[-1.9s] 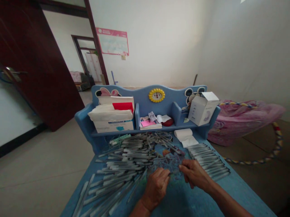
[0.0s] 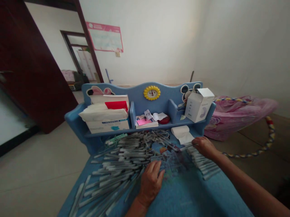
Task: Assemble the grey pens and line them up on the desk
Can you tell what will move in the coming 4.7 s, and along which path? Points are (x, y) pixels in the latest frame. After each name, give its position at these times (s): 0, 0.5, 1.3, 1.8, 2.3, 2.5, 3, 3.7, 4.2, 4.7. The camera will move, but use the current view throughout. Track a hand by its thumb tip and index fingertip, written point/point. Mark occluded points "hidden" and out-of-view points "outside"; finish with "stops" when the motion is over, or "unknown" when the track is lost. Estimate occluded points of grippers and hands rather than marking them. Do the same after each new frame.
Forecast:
grey pen: (187, 146) (192, 143) stops
grey pen: hidden hidden hidden hidden hidden (163, 157) (161, 177) (154, 177) stops
left hand: (162, 170)/(162, 162) (161, 170)/(162, 163) (160, 172)/(162, 168) (159, 173)/(162, 169) (159, 171)/(161, 165) (159, 169)/(160, 161) (158, 164)/(160, 166) (153, 160)/(154, 166) (153, 160)/(155, 167) (155, 162)/(156, 168)
right hand: (194, 146)/(193, 147) (202, 144)/(196, 142) (166, 148)/(168, 149) (168, 140)/(168, 141) unknown

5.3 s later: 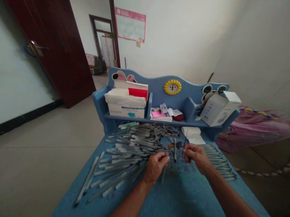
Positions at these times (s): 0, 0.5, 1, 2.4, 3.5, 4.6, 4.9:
grey pen: (164, 169) (167, 163) (168, 164) (168, 157) (168, 157) (177, 165) (177, 164)
left hand: (169, 157)/(170, 161) (174, 163)/(174, 165) (176, 165)/(175, 168) (169, 156)/(171, 161) (170, 158)/(172, 162) (179, 170)/(179, 175) (178, 168)/(178, 174)
right hand: (183, 149)/(184, 153) (178, 150)/(179, 154) (178, 156)/(179, 160) (180, 134)/(178, 134) (177, 140)/(177, 143) (182, 161)/(180, 159) (181, 161)/(180, 158)

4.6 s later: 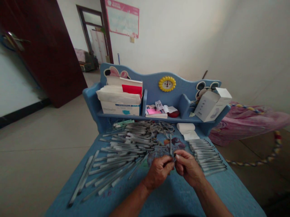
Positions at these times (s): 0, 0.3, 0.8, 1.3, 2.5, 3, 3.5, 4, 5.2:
grey pen: (172, 160) (172, 159) (171, 159) (175, 168) (174, 169) (174, 166) (175, 168) (175, 167) (178, 167)
left hand: (174, 164)/(174, 169) (173, 163)/(173, 169) (173, 163)/(174, 169) (175, 174)/(175, 179) (172, 175)/(173, 179) (172, 174)/(173, 177) (173, 174)/(173, 177) (173, 174)/(172, 177) (173, 169)/(173, 172)
right hand: (176, 156)/(175, 154) (176, 156)/(175, 154) (175, 157)/(174, 156) (183, 169)/(184, 172) (178, 171)/(178, 173) (178, 167)/(180, 173) (178, 168)/(179, 172) (177, 165)/(183, 175) (181, 161)/(184, 172)

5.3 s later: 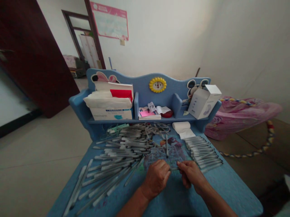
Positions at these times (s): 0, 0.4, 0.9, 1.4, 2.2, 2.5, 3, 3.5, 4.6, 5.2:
grey pen: (174, 169) (172, 165) (174, 165) (177, 165) (176, 167) (178, 170) (180, 168) (181, 170) (184, 164) (176, 161)
clear pen cap: hidden hidden hidden hidden hidden hidden hidden (163, 142) (168, 159) (167, 167)
left hand: (169, 171)/(169, 174) (167, 169)/(166, 167) (164, 167)/(166, 167) (169, 174)/(169, 175) (163, 163)/(164, 165) (159, 148)/(160, 151) (163, 137)/(162, 135) (163, 144)/(162, 143) (166, 156)/(162, 157) (175, 169)/(174, 171)
right hand: (176, 162)/(180, 173) (182, 158)/(185, 170) (184, 160)/(187, 171) (183, 161)/(182, 165) (178, 162)/(178, 163) (179, 165)/(178, 167) (181, 165)/(179, 167) (182, 166)/(179, 168) (178, 165)/(177, 162) (176, 159)/(176, 164)

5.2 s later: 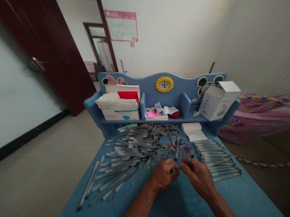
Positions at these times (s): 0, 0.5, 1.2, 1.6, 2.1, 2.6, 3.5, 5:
grey pen: (183, 165) (175, 167) (175, 168) (181, 166) (184, 167) (183, 166) (203, 143) (202, 139)
left hand: (181, 173)/(181, 176) (178, 172)/(178, 177) (177, 173)/(177, 176) (175, 173)/(177, 175) (177, 171)/(179, 171) (178, 171)/(179, 173) (172, 163)/(174, 165) (166, 157)/(168, 158)
right hand: (182, 164)/(183, 169) (176, 168)/(176, 173) (176, 164)/(176, 168) (185, 159)/(184, 163) (187, 163)/(188, 171) (190, 168)/(185, 167) (202, 146)/(199, 145) (160, 142)/(158, 139)

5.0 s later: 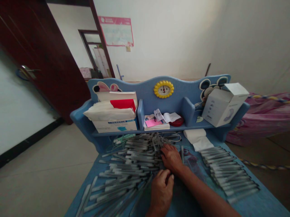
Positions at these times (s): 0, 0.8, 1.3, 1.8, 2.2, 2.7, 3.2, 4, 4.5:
grey pen barrel: hidden (166, 143) (169, 150) (179, 174) (170, 166) (163, 167) (165, 169) (172, 179) (178, 180)
thin pen refill: hidden hidden hidden hidden hidden hidden (180, 152) (191, 156) (191, 162)
left hand: (171, 176)/(174, 175) (167, 172)/(170, 174) (166, 172)/(168, 170) (178, 185)/(182, 173) (166, 174)/(168, 167) (164, 171)/(165, 167) (166, 172)/(168, 168) (175, 179)/(178, 176) (181, 185)/(184, 187)
right hand: (163, 155)/(161, 151) (170, 150)/(167, 148) (175, 157)/(175, 159) (183, 179)/(182, 186) (174, 144)/(174, 146) (172, 140)/(171, 143) (179, 149)/(177, 153) (189, 159)/(188, 163) (186, 169)/(187, 175)

